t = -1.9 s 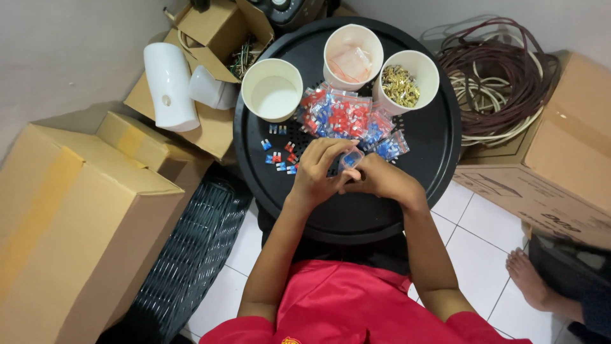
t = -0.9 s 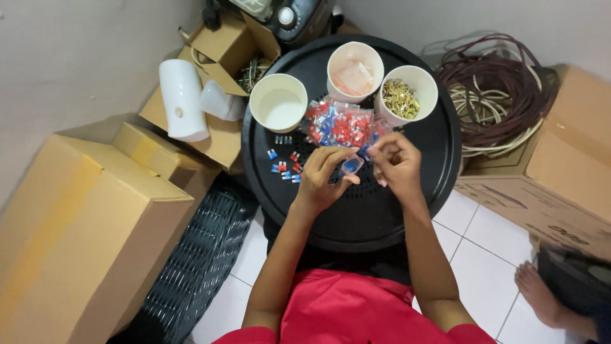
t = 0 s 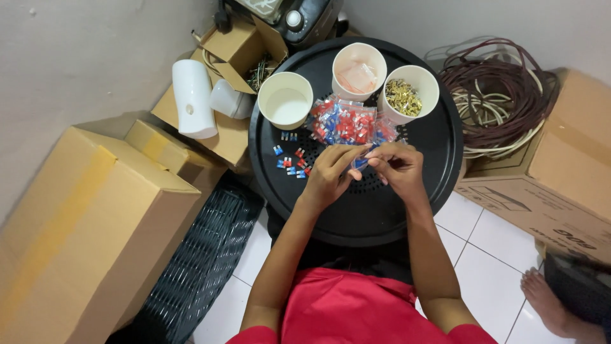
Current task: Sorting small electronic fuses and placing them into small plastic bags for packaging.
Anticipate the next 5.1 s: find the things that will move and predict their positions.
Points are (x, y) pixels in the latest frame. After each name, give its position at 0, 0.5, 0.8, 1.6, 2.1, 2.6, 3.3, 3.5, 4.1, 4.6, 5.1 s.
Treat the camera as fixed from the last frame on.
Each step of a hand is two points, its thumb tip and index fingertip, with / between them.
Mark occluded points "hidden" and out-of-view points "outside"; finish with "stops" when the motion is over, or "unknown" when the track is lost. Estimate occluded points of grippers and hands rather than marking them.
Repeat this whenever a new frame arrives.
small zip bag of blue fuses: (361, 162) (361, 163) (362, 163) (358, 163) (360, 160) (362, 166) (360, 168) (360, 169) (358, 171) (344, 162) (364, 167)
left hand: (367, 176)/(368, 144) (365, 177)/(369, 146) (363, 171)/(366, 146) (364, 163)/(358, 151) (362, 160)/(358, 153) (361, 159)/(360, 156) (358, 157)/(359, 157) (361, 161)/(358, 156) (356, 161)/(355, 161) (326, 169)/(336, 154) (364, 157)/(361, 158)
right hand: (370, 159)/(371, 156) (371, 158)/(369, 140) (370, 165)/(370, 155) (368, 161)/(371, 159) (368, 162)/(372, 159) (365, 162)/(368, 158) (363, 161)/(366, 158) (363, 159)/(365, 158) (359, 164)/(361, 162) (394, 149)/(392, 157) (368, 160)/(369, 160)

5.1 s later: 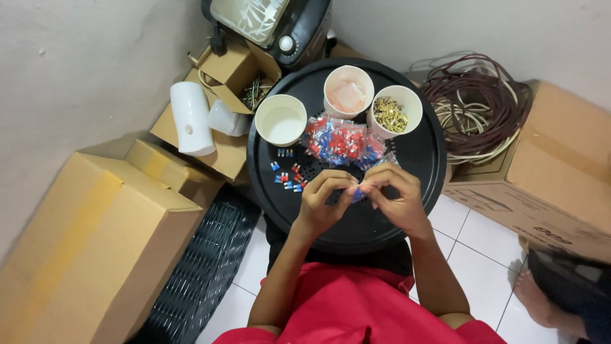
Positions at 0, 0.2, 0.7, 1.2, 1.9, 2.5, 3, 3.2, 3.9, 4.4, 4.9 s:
small zip bag of blue fuses: (357, 193) (358, 192) (356, 173) (354, 170) (349, 174) (353, 180) (357, 158) (360, 140) (350, 122) stops
left hand: (356, 184)/(354, 185) (354, 179)/(352, 181) (350, 168)/(342, 161) (354, 176)/(354, 163) (349, 173)/(347, 163) (352, 180)/(351, 167) (356, 160)/(354, 139) (358, 137)/(354, 114) (356, 120)/(354, 97) (335, 114)/(330, 97) (247, 146)/(241, 131)
right hand: (360, 186)/(361, 186) (369, 182)/(364, 184) (348, 186)/(351, 163) (347, 178)/(355, 153) (352, 172)/(362, 157) (355, 175)/(356, 168) (365, 158)/(365, 152) (363, 131)/(363, 127) (361, 121)/(359, 106) (341, 103)/(337, 97) (261, 144)/(252, 139)

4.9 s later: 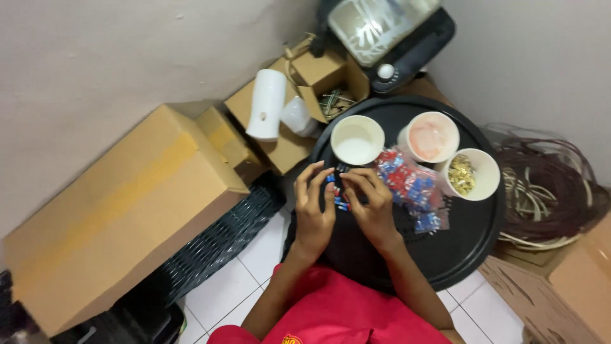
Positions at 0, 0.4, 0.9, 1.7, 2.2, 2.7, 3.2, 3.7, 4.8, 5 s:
few blue blade fuses: hidden hidden hidden hidden (362, 175) (418, 192) (437, 215) (408, 220) hidden hidden
left hand: (333, 183)/(334, 168) (337, 207)/(334, 182) (340, 186)/(335, 167) (337, 174)/(333, 170) (354, 173)/(354, 170) (400, 195)/(410, 183) (432, 221)/(441, 210) (404, 227)/(408, 218) (341, 182)/(342, 169) (321, 181)/(322, 166)
right hand: (344, 183)/(339, 177) (345, 199)/(347, 181) (348, 179)/(348, 166) (347, 176)/(347, 169) (369, 177)/(365, 176) (425, 195)/(421, 190) (440, 217)/(439, 209) (404, 223)/(405, 213) (375, 173)/(373, 167) (352, 171)/(350, 168)

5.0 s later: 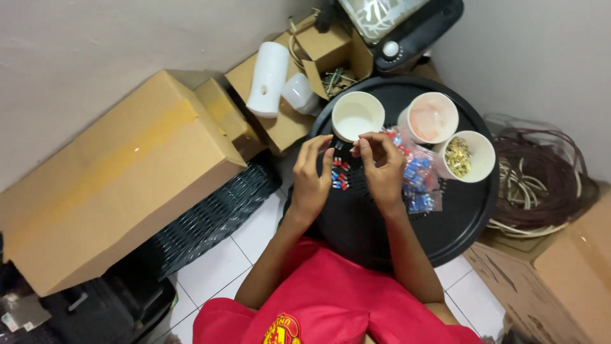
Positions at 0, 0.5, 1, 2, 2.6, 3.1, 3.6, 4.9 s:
few blue blade fuses: hidden hidden hidden (353, 155) (424, 181) (424, 201) (414, 203) hidden
left hand: (331, 148)/(332, 134) (330, 170)/(327, 158) (330, 164)/(327, 157) (347, 159)/(350, 146) (416, 186)/(425, 172) (417, 205)/(423, 193) (408, 192)/(413, 185) (324, 180)/(328, 168)
right hand: (362, 140)/(360, 137) (339, 161)/(336, 150) (337, 155)/(337, 147) (361, 156)/(356, 147) (425, 187)/(429, 175) (422, 205)/(423, 197) (421, 195)/(418, 190) (337, 184)/(338, 177)

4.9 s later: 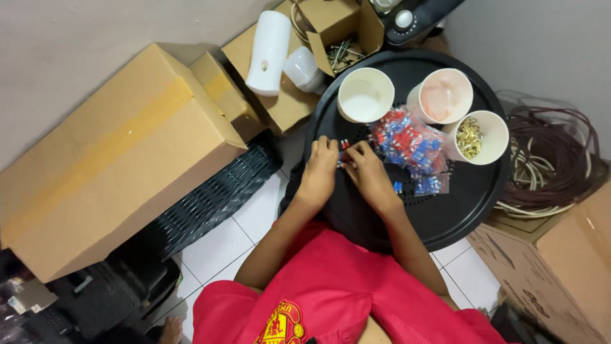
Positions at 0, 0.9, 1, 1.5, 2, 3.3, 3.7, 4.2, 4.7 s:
small clear zip bag: hidden hidden hidden hidden hidden hidden hidden (469, 81) (499, 103)
few blue blade fuses: hidden (342, 148) (343, 145) (375, 147) (426, 171) hidden hidden hidden hidden
left hand: (329, 162)/(334, 150) (336, 152)/(340, 142) (337, 153)/(341, 143) (373, 152)/(372, 141) (426, 178)/(433, 167) (483, 114)/(488, 107) (462, 104)/(477, 76) (457, 99)/(465, 77) (502, 95)/(521, 78)
right hand: (343, 167)/(344, 159) (352, 146)/(349, 145) (349, 147)/(347, 145) (387, 150)/(382, 138) (431, 174)/(436, 164) (488, 108)/(487, 107) (465, 107)/(466, 87) (462, 99)/(459, 90) (490, 118)/(496, 112)

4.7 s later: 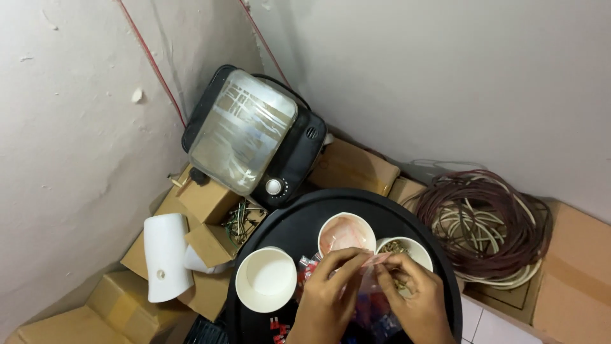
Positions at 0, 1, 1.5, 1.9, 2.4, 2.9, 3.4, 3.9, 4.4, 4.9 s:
small clear zip bag: (371, 271) outside outside outside outside outside outside outside outside outside
left hand: (363, 276)/(370, 257) outside outside outside outside outside outside outside outside outside
right hand: (378, 275)/(380, 265) outside outside outside outside outside outside outside outside outside

